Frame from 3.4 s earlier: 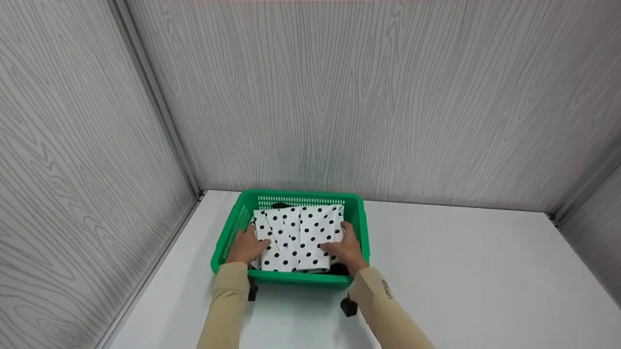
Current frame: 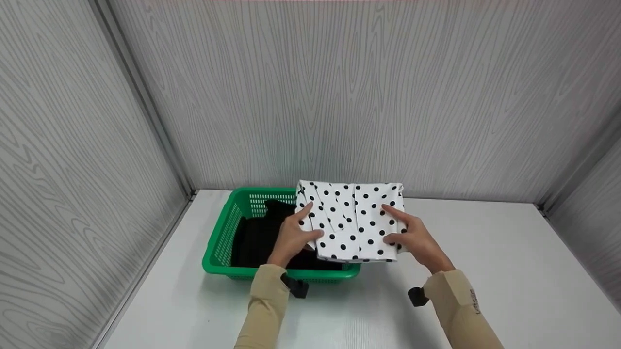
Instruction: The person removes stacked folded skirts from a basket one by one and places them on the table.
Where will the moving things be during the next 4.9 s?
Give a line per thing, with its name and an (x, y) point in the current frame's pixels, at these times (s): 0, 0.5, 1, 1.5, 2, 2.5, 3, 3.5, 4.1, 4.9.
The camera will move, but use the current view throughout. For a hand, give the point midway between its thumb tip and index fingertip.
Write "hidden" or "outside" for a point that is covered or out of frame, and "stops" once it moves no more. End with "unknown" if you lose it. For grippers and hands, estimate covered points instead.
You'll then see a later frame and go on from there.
white skirt with black polka dots: (351, 221) (371, 221) (388, 224) (406, 226) (416, 227) (423, 235) (424, 245) (413, 252) stops
left hand: (313, 213) (331, 212) (348, 216) (367, 218) (377, 220) (385, 229) (389, 242) (379, 249) (375, 248) (370, 253)
right hand: (379, 218) (397, 220) (415, 223) (433, 224) (444, 225) (450, 233) (448, 241) (436, 247) (438, 254) (446, 254)

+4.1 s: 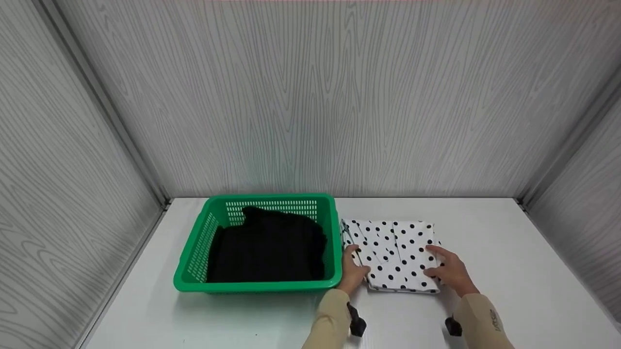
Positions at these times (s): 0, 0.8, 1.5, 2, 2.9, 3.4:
left hand: (358, 252) (353, 258) (372, 238) (333, 229) (286, 225) (264, 224)
right hand: (422, 255) (429, 255) (413, 229) (375, 224) (330, 214) (314, 216)

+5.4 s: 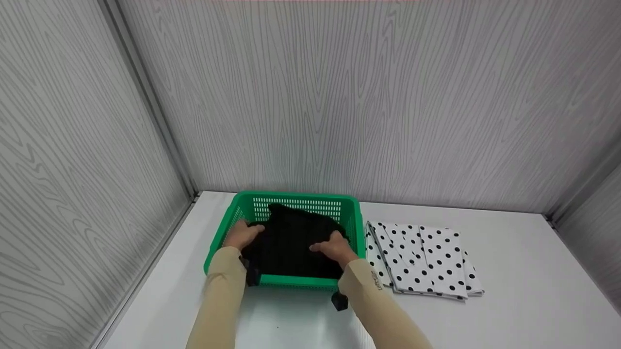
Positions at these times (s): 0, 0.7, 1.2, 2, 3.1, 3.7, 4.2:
black folded skirt: (294, 243) (293, 243) (293, 243) (293, 243) (293, 242) (297, 238) (303, 232)
left hand: (249, 219) (249, 231) (249, 237) (252, 231) (264, 236) (266, 229) (271, 222)
right hand: (319, 235) (319, 243) (321, 247) (325, 242) (317, 238) (320, 226) (329, 221)

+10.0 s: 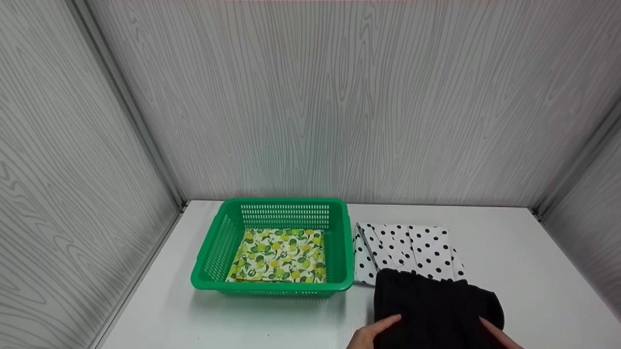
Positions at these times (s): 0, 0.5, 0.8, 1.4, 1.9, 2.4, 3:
black folded skirt: (437, 320) (419, 313) stops
left hand: (396, 325) (376, 317) (374, 314) (356, 317) (313, 254) (276, 229) (264, 217)

